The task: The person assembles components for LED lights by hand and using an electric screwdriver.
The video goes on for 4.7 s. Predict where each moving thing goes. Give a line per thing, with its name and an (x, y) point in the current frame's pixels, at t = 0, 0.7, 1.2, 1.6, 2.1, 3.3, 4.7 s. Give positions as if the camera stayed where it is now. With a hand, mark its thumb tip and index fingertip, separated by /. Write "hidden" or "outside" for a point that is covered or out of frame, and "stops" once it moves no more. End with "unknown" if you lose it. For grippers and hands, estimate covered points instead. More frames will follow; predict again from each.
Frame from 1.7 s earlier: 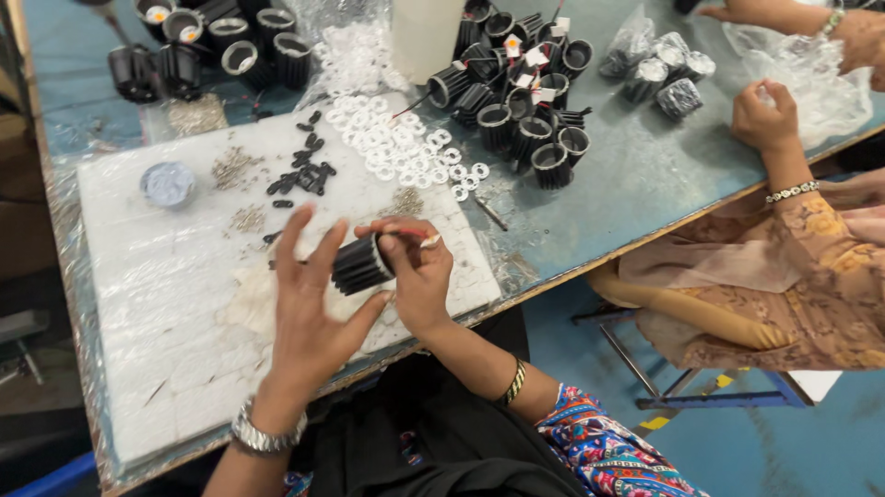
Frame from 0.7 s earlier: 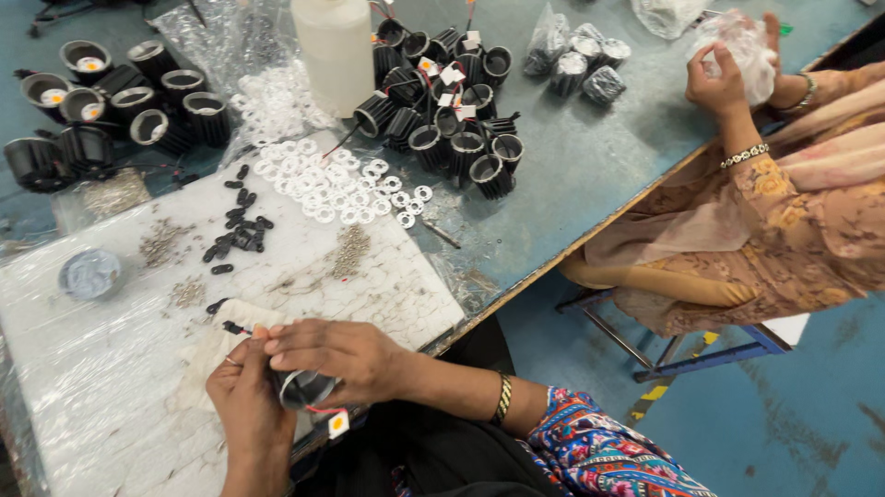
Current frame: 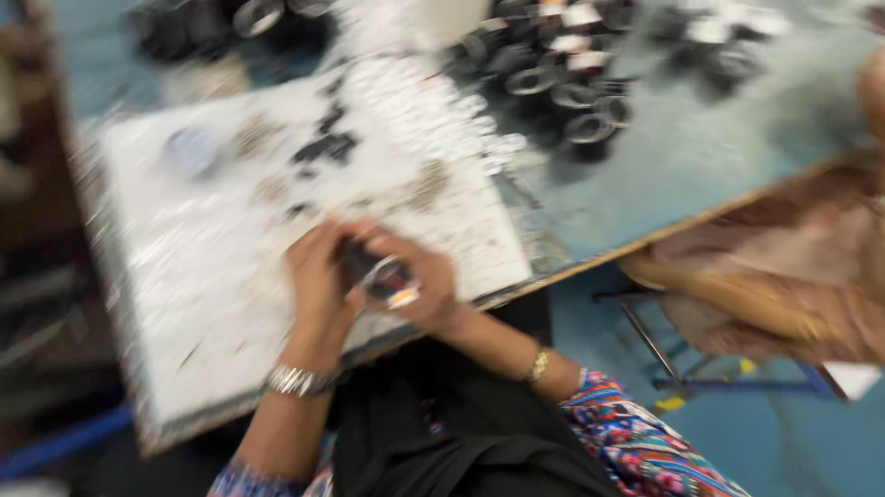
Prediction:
black finned LED housing with wired chip: (376, 271) (389, 246) (381, 247) (374, 242) (371, 248) (387, 251) (396, 249)
left hand: (336, 221)/(349, 233) (360, 209)/(375, 231) (349, 210)/(369, 221) (343, 206)/(358, 221) (349, 205)/(355, 228) (371, 208)/(376, 229) (358, 219)/(369, 228)
right hand: (353, 298)/(376, 241) (359, 264)/(378, 214) (351, 272)/(370, 211) (398, 292)/(419, 244) (399, 288)/(400, 277) (412, 268)/(417, 255) (406, 256)/(417, 250)

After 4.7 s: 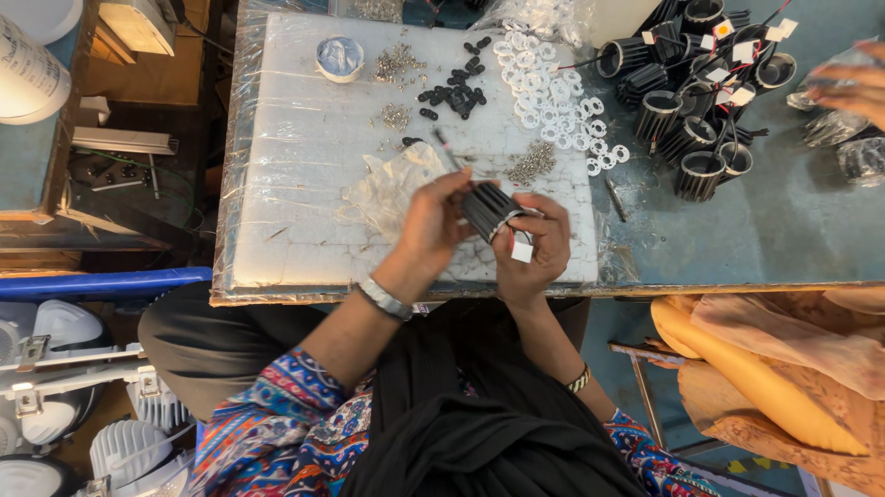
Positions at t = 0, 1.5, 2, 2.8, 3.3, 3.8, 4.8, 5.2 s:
black finned LED housing with wired chip: (491, 211) (455, 204) (441, 194) (429, 189) (431, 189) (436, 200) (446, 218) (458, 218)
left hand: (467, 171)/(473, 183) (432, 168)/(443, 176) (409, 158)/(419, 169) (394, 168)/(408, 168) (399, 181)/(410, 164) (430, 226)/(439, 199) (444, 242)/(435, 206) (470, 241)/(453, 191)
right hand: (498, 221)/(512, 219) (470, 228)/(488, 222) (458, 206)/(472, 203) (442, 200)/(455, 194) (449, 211)/(457, 209) (434, 205)/(445, 193) (452, 220)/(457, 210) (477, 220)/(482, 199)

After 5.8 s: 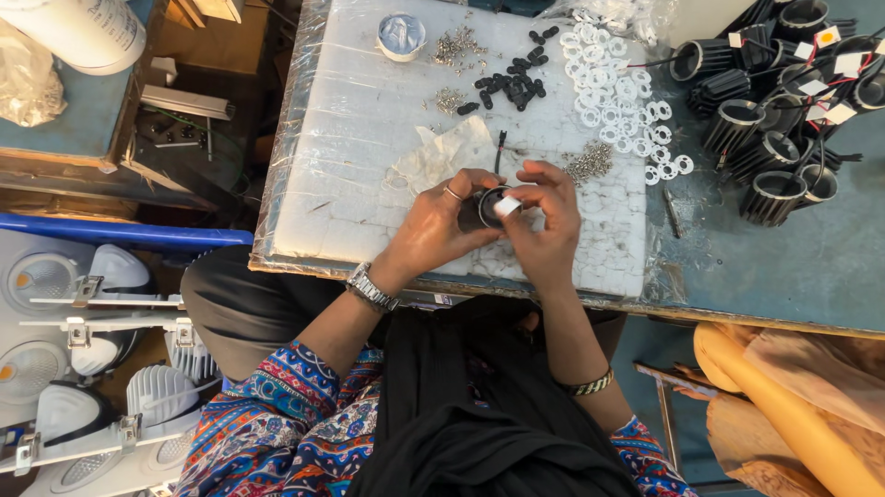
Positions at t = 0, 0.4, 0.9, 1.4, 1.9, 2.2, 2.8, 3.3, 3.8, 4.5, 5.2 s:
black finned LED housing with wired chip: (491, 208) (493, 206) (485, 205) (495, 204) (494, 208) (493, 229) (500, 212) (501, 210) (503, 218) (499, 215) (499, 222)
white plastic LED holder ring: hidden hidden hidden hidden hidden hidden hidden (593, 116) (534, 164) (506, 189) (507, 194)
left hand: (500, 235)/(488, 184) (504, 234)/(487, 179) (504, 231)/(483, 175) (510, 234)/(489, 177) (502, 187)/(499, 190) (498, 213)/(506, 212) (506, 196)/(497, 190) (494, 209)/(501, 197) (499, 204)/(502, 194) (496, 191)/(496, 171) (503, 196)/(501, 184)
right hand: (503, 207)/(509, 192) (523, 190)/(517, 181) (500, 195)/(517, 172) (522, 167)/(516, 157) (511, 191)/(508, 170) (504, 216)/(504, 192) (579, 126)/(601, 108) (605, 111)/(598, 99) (537, 167)/(536, 143) (521, 190)/(517, 175) (512, 199)/(514, 185)

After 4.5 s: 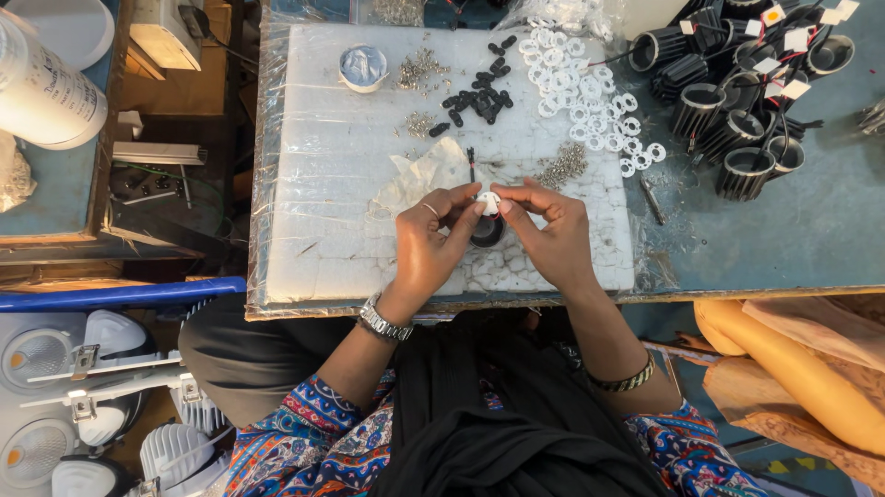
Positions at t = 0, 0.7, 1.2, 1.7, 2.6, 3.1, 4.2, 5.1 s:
black finned LED housing with wired chip: (485, 228) (486, 234) (474, 238) (484, 247) (477, 246) (461, 233) (480, 267) (430, 230)
white plastic LED holder ring: (488, 203) (491, 207) (474, 216) (483, 226) (468, 245) (473, 278) (512, 259) (396, 166)
left hand: (480, 206)/(476, 187) (487, 210)/(483, 199) (471, 209)/(467, 214) (486, 224)/(475, 231) (467, 244)/(482, 220) (440, 272)/(454, 255) (491, 261)/(497, 255) (392, 179)/(395, 188)
right hand: (503, 202)/(497, 188) (495, 212)/(495, 197) (487, 229)/(482, 207) (487, 230)/(481, 220) (480, 254)/(476, 244) (480, 285)/(471, 276) (524, 259)/(511, 256) (399, 89)/(386, 57)

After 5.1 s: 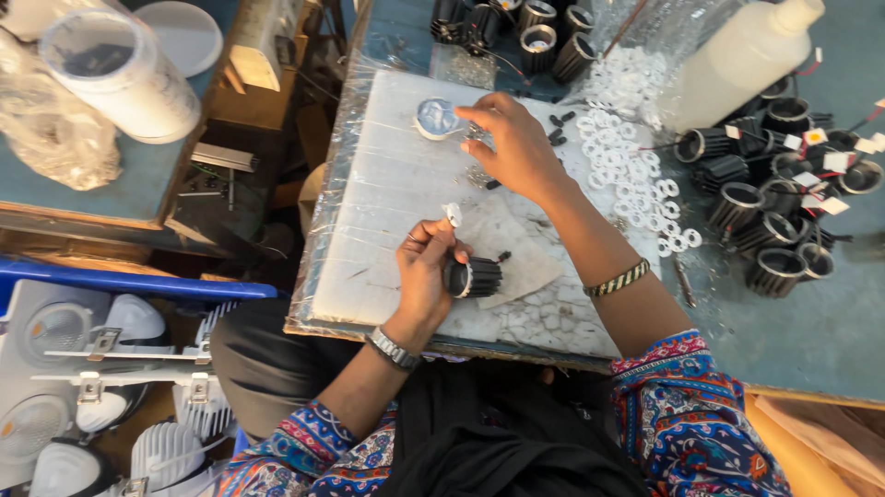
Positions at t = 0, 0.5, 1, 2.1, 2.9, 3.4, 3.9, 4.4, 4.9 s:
black finned LED housing with wired chip: (474, 277) (476, 277) (476, 274) (483, 280) (467, 221) (450, 217) stops
white plastic LED holder ring: (452, 214) (454, 215) (452, 213) (457, 216) (465, 135) (424, 134) stops
small wooden paste spatula: hidden (449, 123) (448, 128) (440, 136) (470, 111) (466, 118) (432, 142) stops
left hand: (447, 225)/(448, 234) (447, 223)/(449, 236) (446, 222)/(448, 234) (450, 229)/(452, 233) (448, 155)/(445, 164) (415, 148)/(419, 156) (417, 153)/(427, 160) (414, 152)/(419, 163) (414, 149)/(422, 154)
right hand: (467, 146)/(461, 117) (459, 115)/(461, 114) (460, 122)/(462, 124) (450, 135)/(451, 139) (488, 112)/(481, 108) (494, 125)/(493, 110) (463, 148)/(462, 136) (455, 160)/(453, 145) (455, 161)/(450, 148)

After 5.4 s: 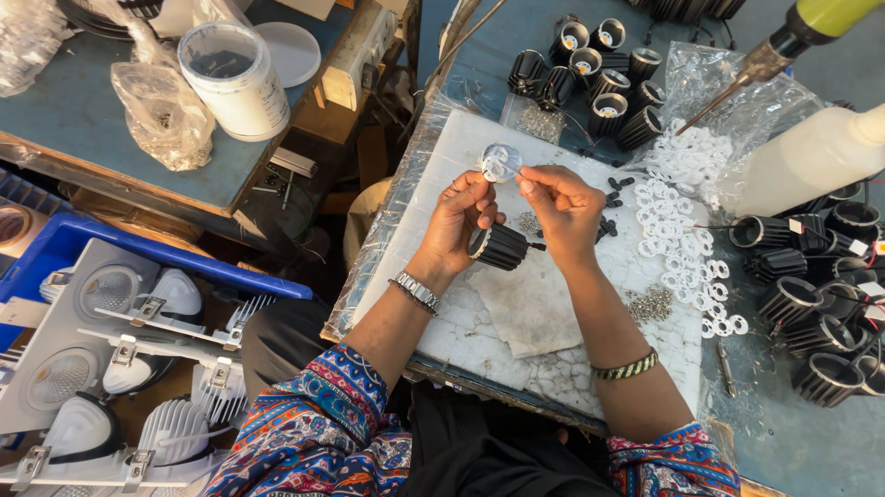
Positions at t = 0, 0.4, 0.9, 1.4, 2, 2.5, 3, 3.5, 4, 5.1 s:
black finned LED housing with wired chip: (499, 247) (497, 253) (499, 264) (499, 261) (479, 248) (510, 363) (582, 344) (681, 368) (663, 379) (558, 310)
white plastic LED holder ring: (492, 168) (492, 177) (492, 189) (488, 193) (493, 157) (532, 264) (587, 263) (700, 367) (700, 384) (582, 314)
small wooden paste spatula: (512, 168) (541, 166) (525, 159) (546, 156) stops
left hand: (481, 178)/(485, 184) (479, 183)/(477, 190) (480, 193)/(482, 196) (481, 194)/(472, 200) (468, 169)/(466, 181) (519, 263)/(531, 271) (576, 275)/(572, 279) (675, 368)/(686, 356) (673, 382)/(692, 374) (559, 316)/(572, 311)
right hand: (527, 185)/(526, 171) (546, 167)/(544, 160) (526, 169)/(524, 165) (580, 253)/(591, 257) outside outside (558, 401)/(614, 319) (631, 368)/(687, 330) (620, 374)/(675, 339) (524, 326)/(558, 285)

